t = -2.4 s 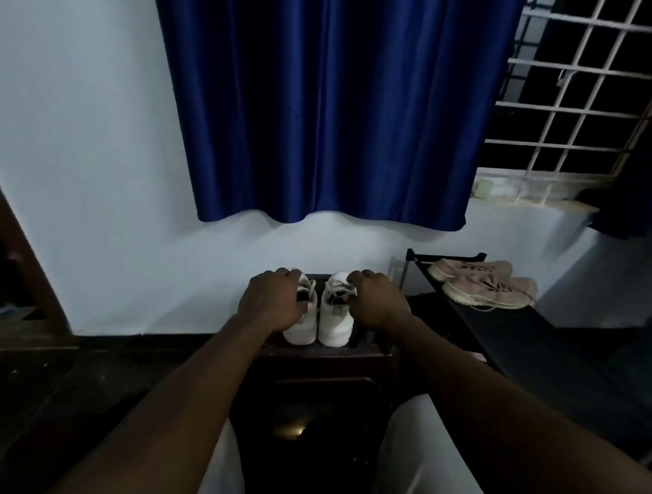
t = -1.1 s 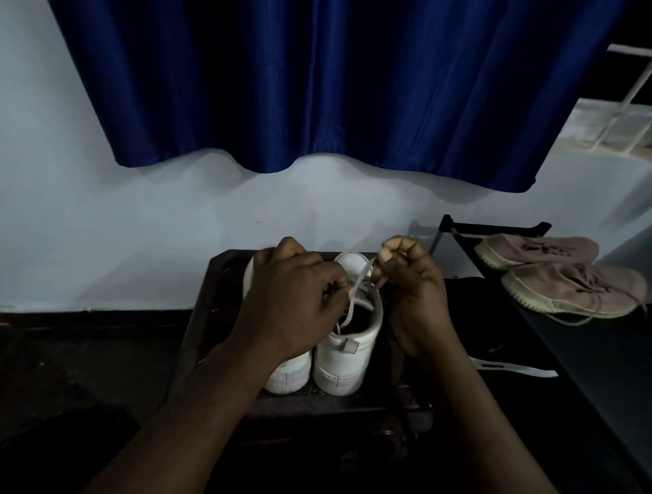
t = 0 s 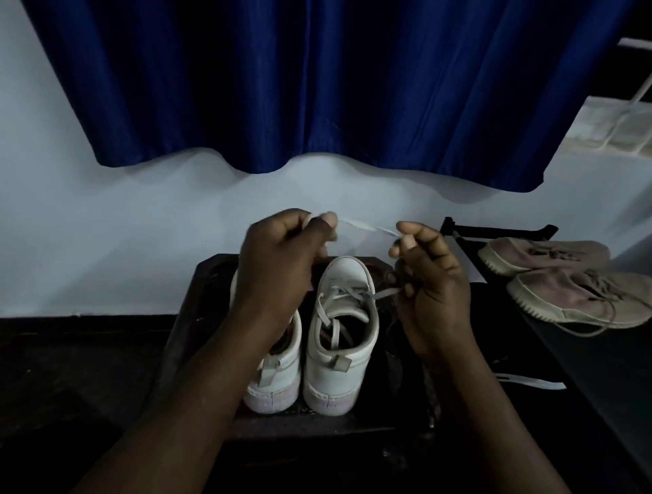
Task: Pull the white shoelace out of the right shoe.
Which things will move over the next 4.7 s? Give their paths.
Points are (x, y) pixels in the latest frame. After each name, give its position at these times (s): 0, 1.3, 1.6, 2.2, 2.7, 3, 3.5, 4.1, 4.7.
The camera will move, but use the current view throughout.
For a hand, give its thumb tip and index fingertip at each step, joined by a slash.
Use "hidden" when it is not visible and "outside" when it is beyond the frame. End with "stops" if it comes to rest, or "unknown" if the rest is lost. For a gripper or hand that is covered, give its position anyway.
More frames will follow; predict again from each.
white shoelace: (365, 226) (397, 230) (362, 263) (361, 290) (353, 279) (349, 282) (349, 283) (353, 288) (345, 284)
left hand: (330, 216)/(334, 243) (358, 299)/(359, 289) (357, 295)/(358, 290) (353, 288)/(363, 283) (337, 272)/(344, 266) (336, 282)/(351, 267) (341, 283)/(346, 276) (341, 283)/(350, 277) (347, 293)/(355, 278)
right hand: (405, 243)/(397, 229) (411, 256)/(417, 224) (373, 278)/(369, 265) (362, 296)/(372, 294) (366, 296)/(368, 293) (363, 295)/(364, 292) (361, 295)/(360, 290) (364, 308)/(360, 283) (356, 297)/(358, 285)

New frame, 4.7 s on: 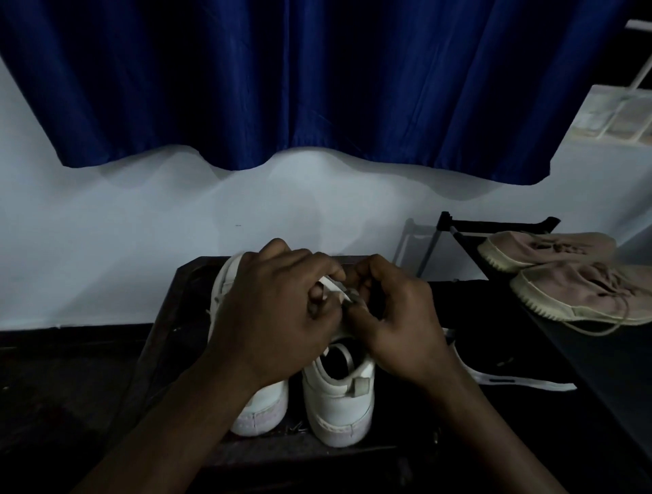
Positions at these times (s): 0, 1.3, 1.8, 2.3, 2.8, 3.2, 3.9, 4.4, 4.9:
white shoelace: (334, 288) (323, 271) (341, 256) (326, 277) (329, 290) (335, 291) (291, 251) (288, 258) (325, 288)
white sneaker: (338, 362) (329, 355) stops
left hand: (336, 298)/(345, 282) (281, 242)/(285, 247) (348, 276)/(345, 228) (342, 282)/(344, 266) (318, 287)/(339, 262) (329, 302)/(333, 301) (260, 233)/(268, 233) (295, 262)/(306, 247) (334, 301)/(329, 286)
right hand: (347, 302)/(348, 289) (350, 307)/(347, 291) (343, 310)/(336, 288) (345, 312)/(336, 289) (344, 314)/(336, 291) (340, 308)/(343, 278) (346, 308)/(338, 295) (320, 318)/(323, 312) (350, 290)/(356, 299)

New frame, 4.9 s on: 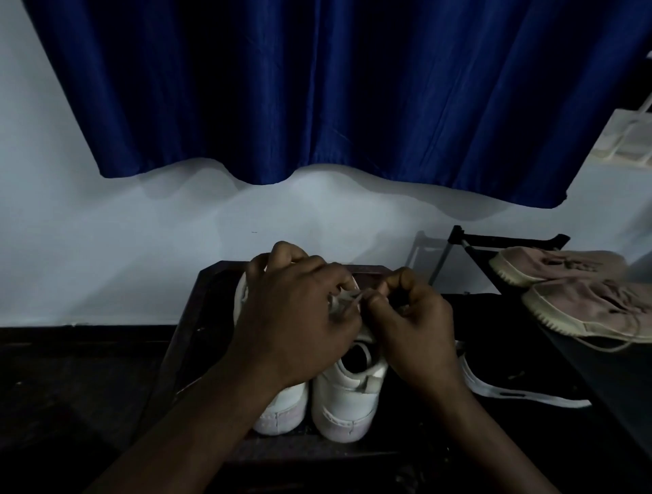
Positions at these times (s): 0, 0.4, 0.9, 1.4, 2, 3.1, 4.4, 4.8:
white shoelace: (347, 293) (349, 296) (358, 296) (367, 297) (357, 296) (368, 303) (364, 311) (359, 303)
left hand: (357, 306)/(351, 292) (334, 299)/(347, 293) (349, 301)/(347, 300) (339, 298)/(345, 286) (332, 298)/(339, 280) (338, 296)/(341, 274) stops
right hand: (369, 296)/(376, 305) (353, 313)/(344, 296) (370, 281)/(370, 291) (358, 304)/(350, 291) (377, 275)/(376, 283) (355, 301)/(348, 297) (339, 314)/(342, 301) (352, 301)/(356, 301)

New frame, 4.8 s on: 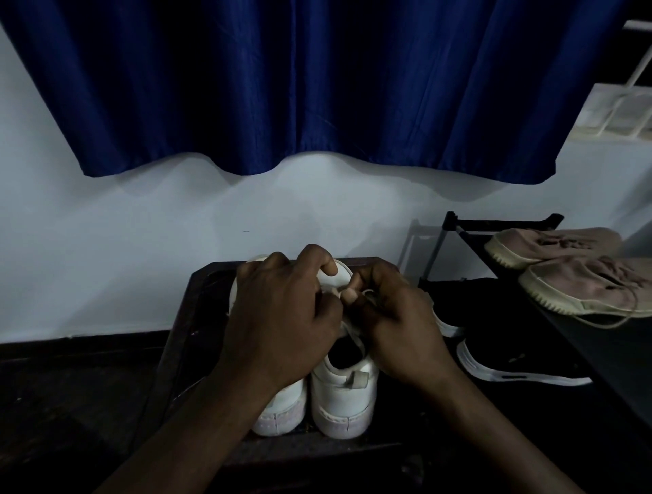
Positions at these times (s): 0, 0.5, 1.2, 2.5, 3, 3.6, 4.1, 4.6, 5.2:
white shoelace: (352, 296) (349, 291) (344, 294) (379, 264) (393, 251) (344, 291) (350, 292) (350, 286) (343, 289)
left hand: (331, 290)/(335, 271) (332, 291)/(334, 271) (330, 291)/(332, 270) (347, 309)/(355, 290) (336, 293)/(340, 287) (328, 298)/(339, 287) (338, 292)/(344, 289) (339, 290)/(344, 284) (337, 292)/(351, 285)
right hand: (346, 295)/(350, 294) (363, 279)/(365, 272) (348, 292)/(350, 308) (382, 260)/(372, 248) (378, 263)/(391, 240) (357, 290)/(365, 294) stops

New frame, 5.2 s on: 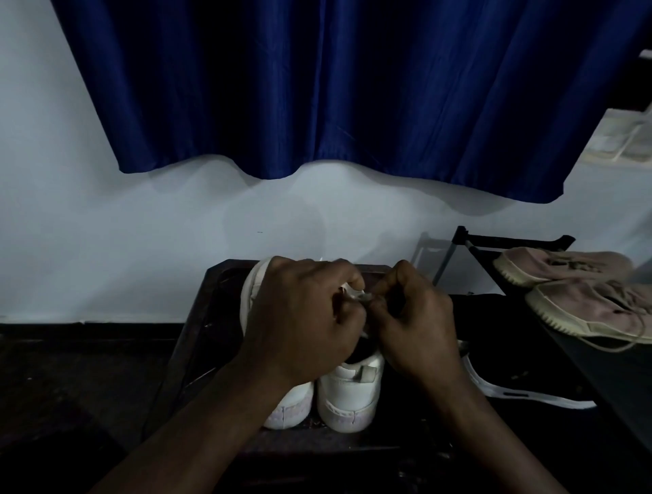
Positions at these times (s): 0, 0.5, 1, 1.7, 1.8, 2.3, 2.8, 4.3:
white shoelace: (354, 292) (357, 282) (351, 263) (362, 283) (360, 282) (346, 295) (357, 297) (349, 296)
left hand: (350, 295)/(362, 289) (341, 272)/(355, 267) (326, 249)/(337, 229) (355, 283)/(354, 280) (347, 275)/(350, 278) (333, 246)/(331, 259) (345, 284)/(352, 290) (349, 298)/(350, 289)
right hand: (369, 298)/(379, 298) (372, 299)/(382, 298) (366, 307)/(354, 289) (369, 288)/(378, 278) (363, 291)/(370, 283) (367, 301)/(365, 296) stops

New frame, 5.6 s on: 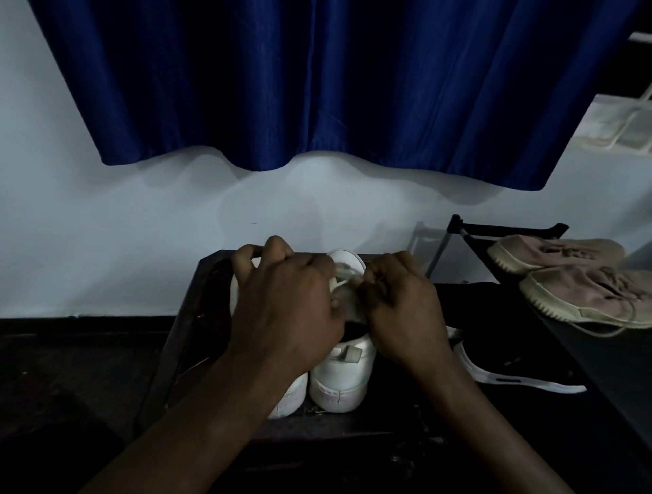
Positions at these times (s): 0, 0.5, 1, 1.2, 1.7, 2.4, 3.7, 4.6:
white shoelace: (348, 280) (343, 281) (377, 261) (355, 261) (383, 256) (341, 279) (431, 234) (459, 227)
left hand: (335, 296)/(330, 283) (330, 302)/(326, 266) (327, 296)/(326, 264) (325, 298)/(324, 265) (326, 296)/(325, 265) (334, 292)/(327, 262) (326, 294)/(324, 267) (354, 285)/(357, 275)
right hand: (360, 282)/(365, 285) (355, 289)/(344, 271) (401, 252)/(401, 252) (363, 262)/(355, 256) (406, 246)/(412, 247) (345, 304)/(350, 312) (431, 218)/(445, 227) (455, 229)/(466, 213)

